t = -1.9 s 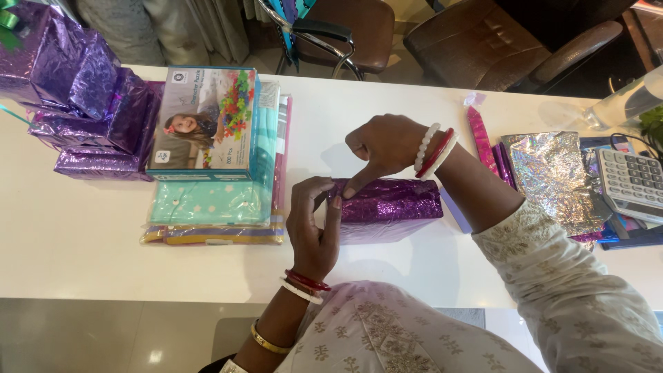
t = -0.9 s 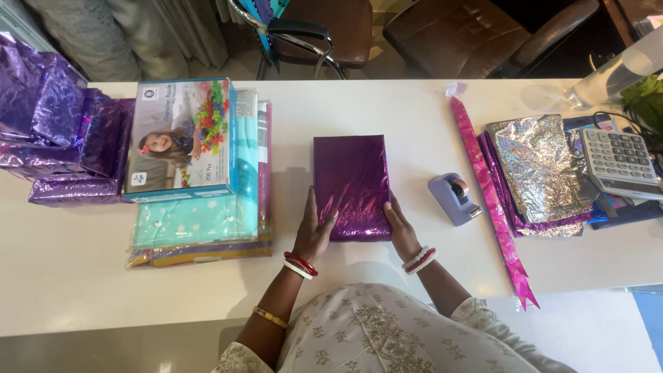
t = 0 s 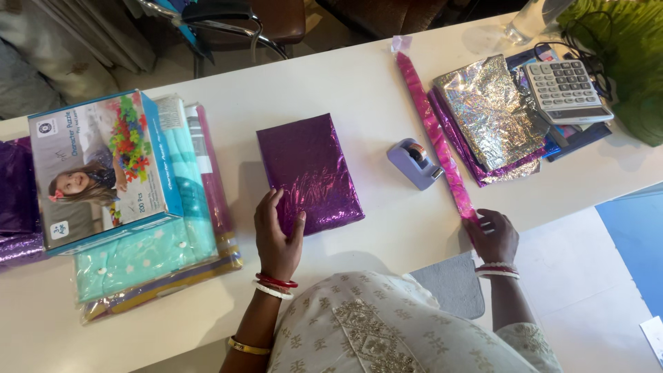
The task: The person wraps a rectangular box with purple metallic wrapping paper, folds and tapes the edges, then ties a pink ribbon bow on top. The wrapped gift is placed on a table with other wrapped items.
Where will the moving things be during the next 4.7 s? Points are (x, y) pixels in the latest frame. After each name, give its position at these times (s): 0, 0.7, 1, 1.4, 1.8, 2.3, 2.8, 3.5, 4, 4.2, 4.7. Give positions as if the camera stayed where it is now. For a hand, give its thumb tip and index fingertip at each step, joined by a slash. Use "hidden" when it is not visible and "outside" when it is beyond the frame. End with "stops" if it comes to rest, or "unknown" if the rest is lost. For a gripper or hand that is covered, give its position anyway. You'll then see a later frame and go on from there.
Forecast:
pink pull-bow ribbon: hidden hidden hidden (440, 165) (440, 164) (445, 175) (450, 188) (468, 234) (449, 194) (445, 200) (459, 215)
left hand: (302, 212)/(280, 190) (304, 215)/(282, 191) (304, 215)/(282, 192) (303, 216)/(283, 194) (304, 217)/(285, 194) (305, 218)/(286, 196) (305, 217)/(287, 197) (305, 219)/(287, 197) (358, 225)/(355, 197) (418, 235)/(435, 210) (438, 230)/(449, 194)
right hand: (466, 222)/(478, 215) (459, 217)/(466, 223) (471, 221)/(465, 221) (466, 220)/(475, 212) (468, 221)/(473, 211) (467, 220)/(471, 227) (466, 217)/(462, 222) (469, 232)/(459, 210) (451, 213)/(449, 220) (449, 211)/(445, 220) (482, 241)/(477, 253)

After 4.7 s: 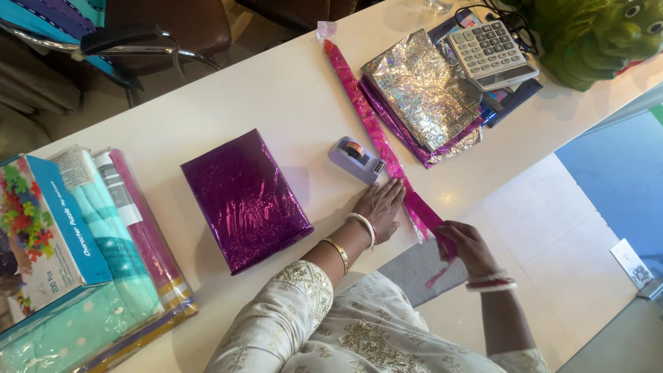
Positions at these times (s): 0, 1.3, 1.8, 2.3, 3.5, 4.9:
pink pull-bow ribbon: (416, 205) (241, 225) (256, 216) (263, 216) (255, 249) (253, 252)
long clear packet of pink ribbons: (374, 133) (381, 150) stops
left hand: (398, 225)/(403, 187) (256, 241)/(279, 233) (271, 241)/(286, 236) (276, 249)/(260, 220) (276, 255)/(258, 236) (266, 254)/(265, 249)
right hand: (442, 227)/(439, 239) (279, 291)/(272, 258) (289, 281)/(276, 275) (296, 240)/(300, 241) (288, 252)/(289, 246) (543, 175)/(525, 175)

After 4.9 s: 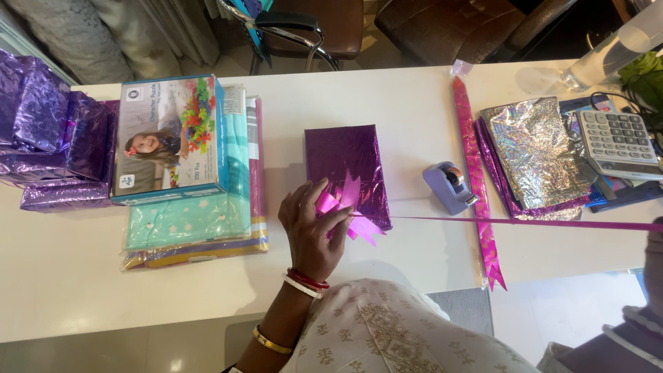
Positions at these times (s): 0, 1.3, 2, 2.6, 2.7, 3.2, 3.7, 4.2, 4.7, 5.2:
left hand: (351, 217)/(352, 212) (355, 218)/(352, 207) (355, 218)/(351, 206) (354, 217)/(350, 205) (354, 217)/(350, 205) (353, 217)/(350, 205) (354, 216)/(349, 205) (347, 211)/(341, 193) (363, 225)/(368, 221) (350, 218)/(367, 222)
right hand: outside/(648, 231) (465, 189)/(470, 190) (467, 191)/(471, 195) (480, 193)/(484, 185) (482, 195)/(487, 189) (480, 206)/(480, 205) (468, 211)/(467, 210) (437, 215)/(425, 201) (399, 241)/(369, 209) (379, 252)/(369, 214)

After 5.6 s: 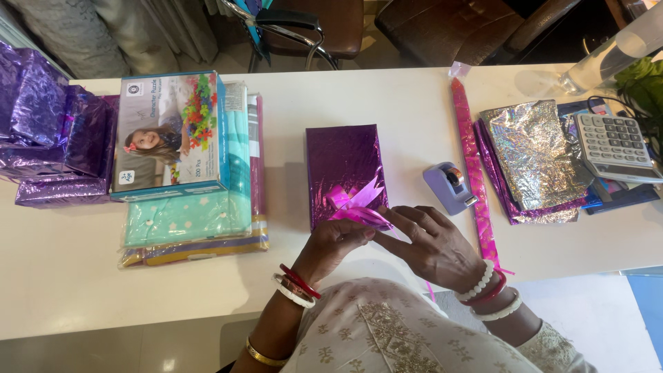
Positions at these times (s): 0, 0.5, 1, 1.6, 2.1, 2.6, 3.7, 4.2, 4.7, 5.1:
left hand: (367, 232)/(373, 236) (366, 240)/(376, 235) (366, 233)/(376, 232) (367, 239)/(376, 233) (365, 239)/(377, 236) (369, 245)/(380, 241) (353, 227)/(351, 223) (349, 234)/(350, 228) (349, 234)/(349, 228) (344, 240)/(348, 224)
right hand: (399, 243)/(371, 229) (402, 242)/(374, 229) (398, 246)/(376, 231) (390, 252)/(376, 229) (400, 231)/(390, 219) (386, 241)/(385, 233) (354, 205)/(355, 206) (356, 208)/(355, 207) (353, 208)/(355, 205) (350, 207)/(360, 195)

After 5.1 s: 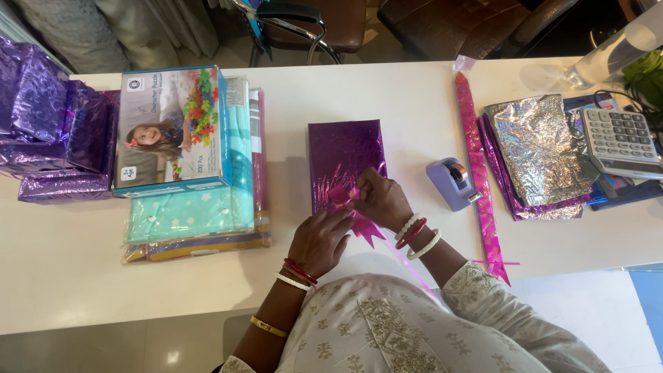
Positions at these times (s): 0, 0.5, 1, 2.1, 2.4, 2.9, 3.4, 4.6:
pink pull-bow ribbon: (350, 205) (349, 206) (352, 200) (350, 202) (342, 177) (330, 137) (331, 135) (335, 144)
left hand: (346, 236)/(350, 221) (342, 230)/(348, 215) (341, 229)/(347, 214) (347, 218)/(334, 187) (340, 188)/(341, 180) (332, 139)/(328, 153) (326, 132)/(317, 143) (320, 187)/(309, 178)
right hand: (352, 203)/(362, 191) (354, 198)/(365, 195) (350, 238)/(352, 211) (366, 209)/(356, 208) (361, 183)/(356, 185) (337, 144)/(340, 149) (332, 138)/(338, 145) (384, 181)/(391, 168)

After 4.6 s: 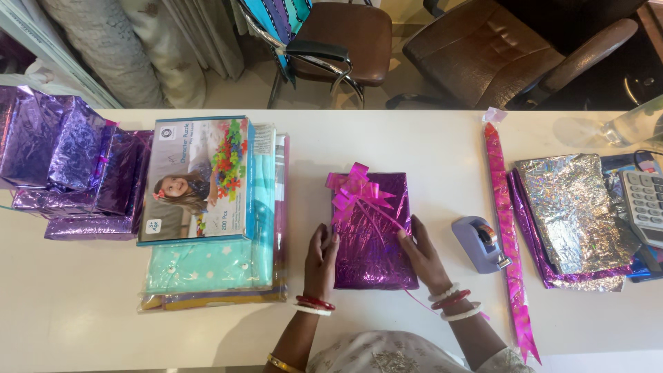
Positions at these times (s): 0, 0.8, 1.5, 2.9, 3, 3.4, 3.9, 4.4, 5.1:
box wrapped in magenta-purple metallic paper: (374, 231) (361, 233) (356, 230) outside outside outside outside outside hidden
pink pull-bow ribbon: (355, 190) (355, 190) (354, 189) (68, 294) (47, 286) (1, 264) outside outside hidden
left hand: (336, 237)/(325, 222) (295, 282)/(292, 267) (351, 266)/(343, 234) (27, 284)/(57, 261) (19, 270)/(51, 253) (32, 229)/(53, 225) (28, 226)/(24, 218) (126, 338)/(127, 336) (224, 311)/(225, 308)
right hand: (401, 233)/(409, 215) (391, 243)/(415, 222) (398, 241)/(401, 227) (197, 324)/(222, 288) (176, 315)/(204, 283) (129, 292)/(151, 265) (133, 310)/(154, 286) (303, 276)/(294, 281) (438, 228)/(451, 222)

